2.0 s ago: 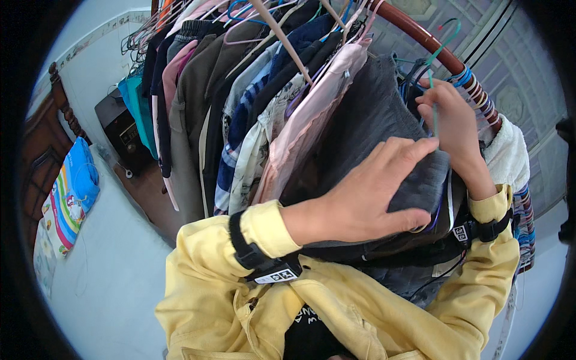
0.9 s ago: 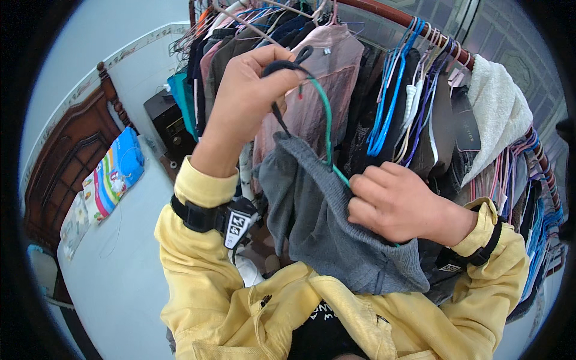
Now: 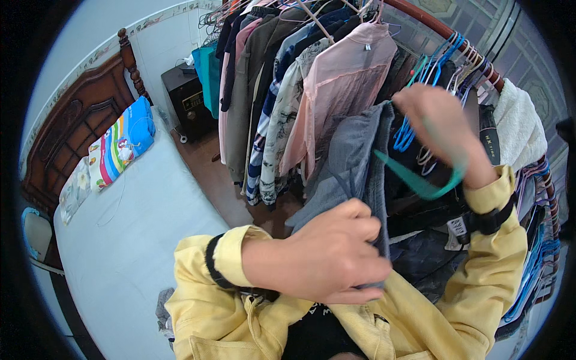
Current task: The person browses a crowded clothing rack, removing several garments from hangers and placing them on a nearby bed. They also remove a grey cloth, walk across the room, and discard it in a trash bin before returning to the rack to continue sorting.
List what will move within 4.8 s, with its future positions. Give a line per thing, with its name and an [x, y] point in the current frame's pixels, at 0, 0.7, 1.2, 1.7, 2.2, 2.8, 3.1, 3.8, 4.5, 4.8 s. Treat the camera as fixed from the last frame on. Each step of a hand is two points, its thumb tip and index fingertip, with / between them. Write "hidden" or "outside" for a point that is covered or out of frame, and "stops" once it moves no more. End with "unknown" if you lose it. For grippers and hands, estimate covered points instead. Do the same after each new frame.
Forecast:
dark grey shorts: [353, 171] [96, 229] [120, 185] stops
green hanger: [423, 153] [451, 64] [396, 89] [443, 39] stops
pink blouse: [337, 94] [337, 94] [337, 94] [358, 104] [377, 106] [383, 97] stops
large pink hanger: [320, 20] [320, 20] [320, 20] [320, 20] [320, 20] [415, 22] [432, 30] [402, 77] [394, 68] [394, 68]
purple hanger: hidden hidden hidden [359, 40] [359, 40] [359, 40] [359, 40] [359, 40] [377, 54] [374, 44]
grey patterned shirt with black collar: [288, 117] [288, 117] [288, 117] [288, 117] [303, 110] [302, 100] [305, 94] [324, 91] [316, 95] [316, 95]
white hanger: hidden hidden hidden hidden hidden hidden hidden [389, 29] [379, 21] [379, 21]
left hand: [369, 288]/[359, 266] [53, 213]/[47, 211] [299, 63]/[301, 56] [300, 54]/[303, 50] [337, 58]/[333, 34] [331, 48]/[345, 29] [346, 52]/[350, 36] [370, 52]/[385, 35] [368, 62]/[361, 59] [369, 49]/[365, 50]
right hand: [402, 103]/[405, 107] [434, 24]/[444, 33] [417, 53]/[402, 45] [399, 73]/[399, 67] [418, 61]/[402, 47] [403, 27]/[418, 39] [422, 39]/[437, 57] [421, 82]/[408, 67] [422, 88]/[402, 66] [423, 72]/[408, 51]

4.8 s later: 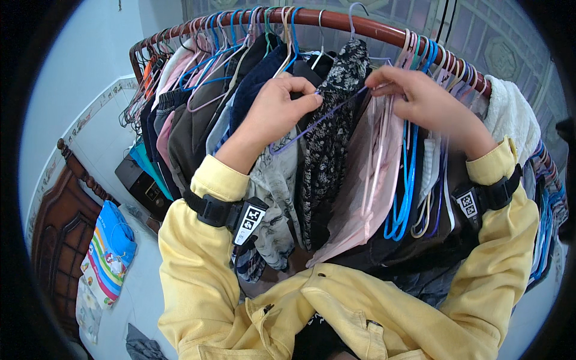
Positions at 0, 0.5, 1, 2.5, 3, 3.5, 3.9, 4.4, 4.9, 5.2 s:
black floral garment: [328, 139] [325, 142] [298, 156] [320, 147] [329, 142] [348, 185] [352, 227] [362, 153] [335, 194] [314, 220]
purple hanger: [328, 106] [312, 126] [292, 120] [287, 160] [220, 138] [267, 113] [345, 73] [354, 126] stops
left hand: [318, 102]/[313, 101] [310, 106]/[304, 108] [228, 148]/[236, 142] [190, 174]/[210, 153] [111, 177]/[114, 161] [168, 159]/[175, 138] [308, 102]/[306, 105] [356, 178]/[345, 169] [296, 167]/[303, 168] [326, 154]/[332, 162]
right hand: [394, 107]/[368, 83] [361, 61]/[360, 40] [364, 17]/[345, 15] outside/[331, 1] [358, 25]/[341, 28] [374, 142]/[352, 138] [371, 188]/[357, 188] [395, 75]/[374, 81] [378, 98]/[371, 91] [349, 172]/[329, 161]

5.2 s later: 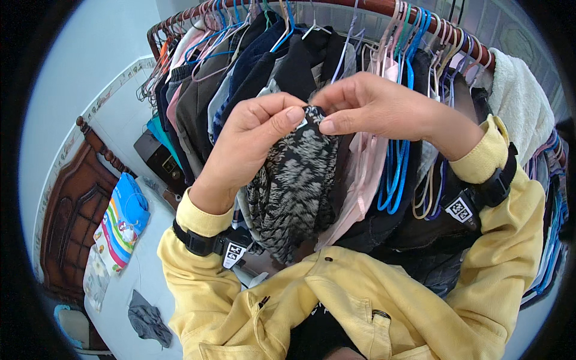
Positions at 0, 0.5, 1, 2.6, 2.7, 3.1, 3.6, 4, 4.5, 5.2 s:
black floral garment: [295, 180] [326, 199] [327, 213] [352, 317] [349, 316] [322, 299] [306, 286] [306, 283] [307, 287] [300, 282]
grey patterned shirt with black collar: [292, 76] [280, 142] [243, 157] [321, 315] [319, 318] [281, 340] [275, 347] stops
white hanger: [315, 30] [317, 31] [262, 64] [333, 355] [330, 356] [298, 346] [277, 347] [277, 349] [263, 343] hidden
left hand: [300, 111]/[310, 121] [300, 81]/[288, 72] [222, 145]/[220, 134] outside outside outside outside/[270, 357] outside/[271, 357] outside/[266, 352] outside/[275, 354]
right hand: [322, 129]/[310, 121] [330, 127]/[347, 135] [320, 167]/[319, 157] outside outside outside outside outside outside outside

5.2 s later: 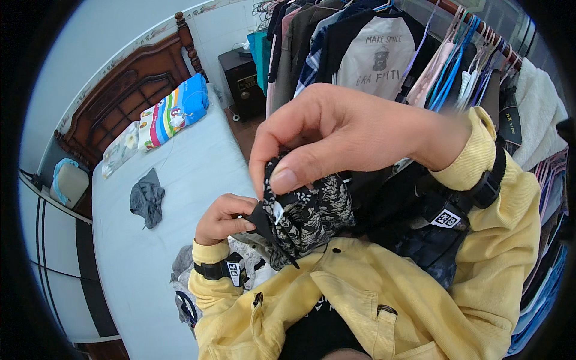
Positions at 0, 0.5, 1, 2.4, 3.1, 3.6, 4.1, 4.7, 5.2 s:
black floral garment: [311, 211] [310, 220] [297, 209] [259, 265] stops
grey patterned shirt with black collar: [257, 227] [260, 224] [261, 235] [226, 242] hidden hidden hidden hidden hidden
white hanger: hidden hidden hidden outside [404, 8] [404, 8] hidden hidden hidden
black and white printed shirt: [373, 58] [373, 58] [373, 58] [373, 58] [368, 57] [384, 71] [428, 91] stops
blue plaid shirt: [311, 63] [311, 63] [311, 63] [311, 63] [329, 31] [350, 55] [418, 89] [382, 131] [382, 131]
light blue windmill pajama pants: hidden hidden hidden hidden [337, 25] [337, 25] [337, 25] [359, 43] [389, 43]
left hand: [254, 227]/[260, 221] [260, 225]/[265, 221] [250, 231]/[250, 227] [176, 229]/[170, 220] [325, 45]/[334, 24] [332, 46]/[335, 35] [392, 115]/[400, 97] [342, 36]/[347, 22] [385, 78]/[390, 55]
right hand: [273, 187]/[264, 191] [293, 209]/[274, 201] [253, 168]/[254, 164] outside [418, 45]/[407, 39] [431, 53]/[417, 46] [455, 72]/[440, 61] [426, 53]/[408, 39] [424, 55]/[389, 24]

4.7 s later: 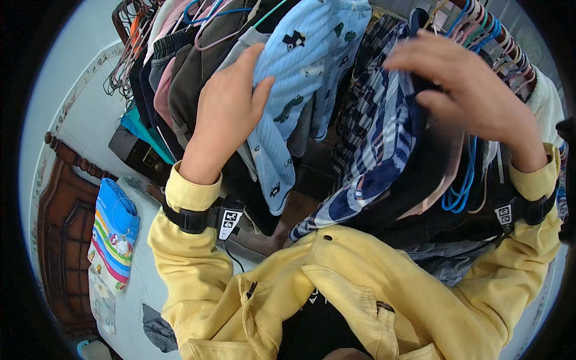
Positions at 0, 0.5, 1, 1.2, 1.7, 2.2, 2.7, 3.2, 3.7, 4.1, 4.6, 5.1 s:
light blue windmill pajama pants: [301, 81] [374, 79] [401, 122] [397, 119] [417, 124] [395, 116] [402, 131] [389, 156] [391, 162] [394, 150] [392, 141] [384, 126]
left hand: [265, 78]/[262, 49] [383, 145]/[376, 98] [317, 201]/[329, 183] [305, 177]/[309, 161] [358, 111]/[340, 99] [323, 131]/[327, 124] [301, 180]/[310, 171] [285, 193]/[300, 190] [287, 196]/[302, 187] [294, 191]/[304, 186] [292, 206]/[305, 188] [304, 177]/[308, 171]
right hand: [435, 86]/[403, 64] [418, 76]/[364, 40] [463, 100]/[461, 95] [466, 102]/[467, 95] [457, 231]/[466, 214] [441, 207]/[452, 202] [418, 235]/[455, 233] [370, 272]/[369, 269] [368, 274]/[366, 269] [350, 252]/[359, 249] [349, 238]/[356, 232] [455, 148]/[464, 141]

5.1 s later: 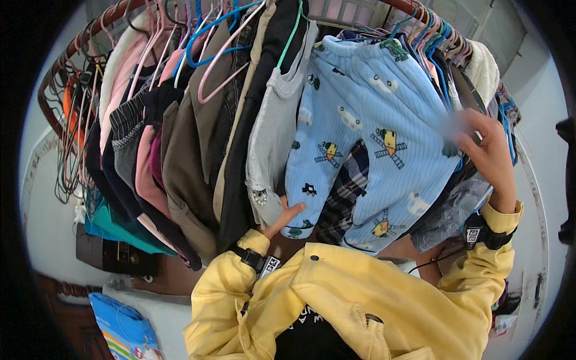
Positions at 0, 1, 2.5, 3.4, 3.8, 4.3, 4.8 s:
light blue windmill pajama pants: [369, 130] [386, 139] stops
light grey top with beads: [275, 135] [275, 135] [343, 137] [320, 140] [309, 218] [341, 234] [405, 219]
green hanger: [290, 38] [296, 40] [356, 72] [423, 67] [399, 83] stops
left hand: [302, 204]/[300, 197] [282, 166]/[287, 131] [379, 141]/[364, 113] [310, 195]/[313, 189] [309, 224]/[324, 220] [356, 234]/[370, 234] [433, 215]/[440, 214]
right hand: [453, 135]/[456, 127] [358, 51]/[333, 39] [367, 81]/[365, 68] [487, 30]/[464, 28] [442, 145]/[442, 115] [413, 233]/[402, 227] [426, 226]/[411, 215]

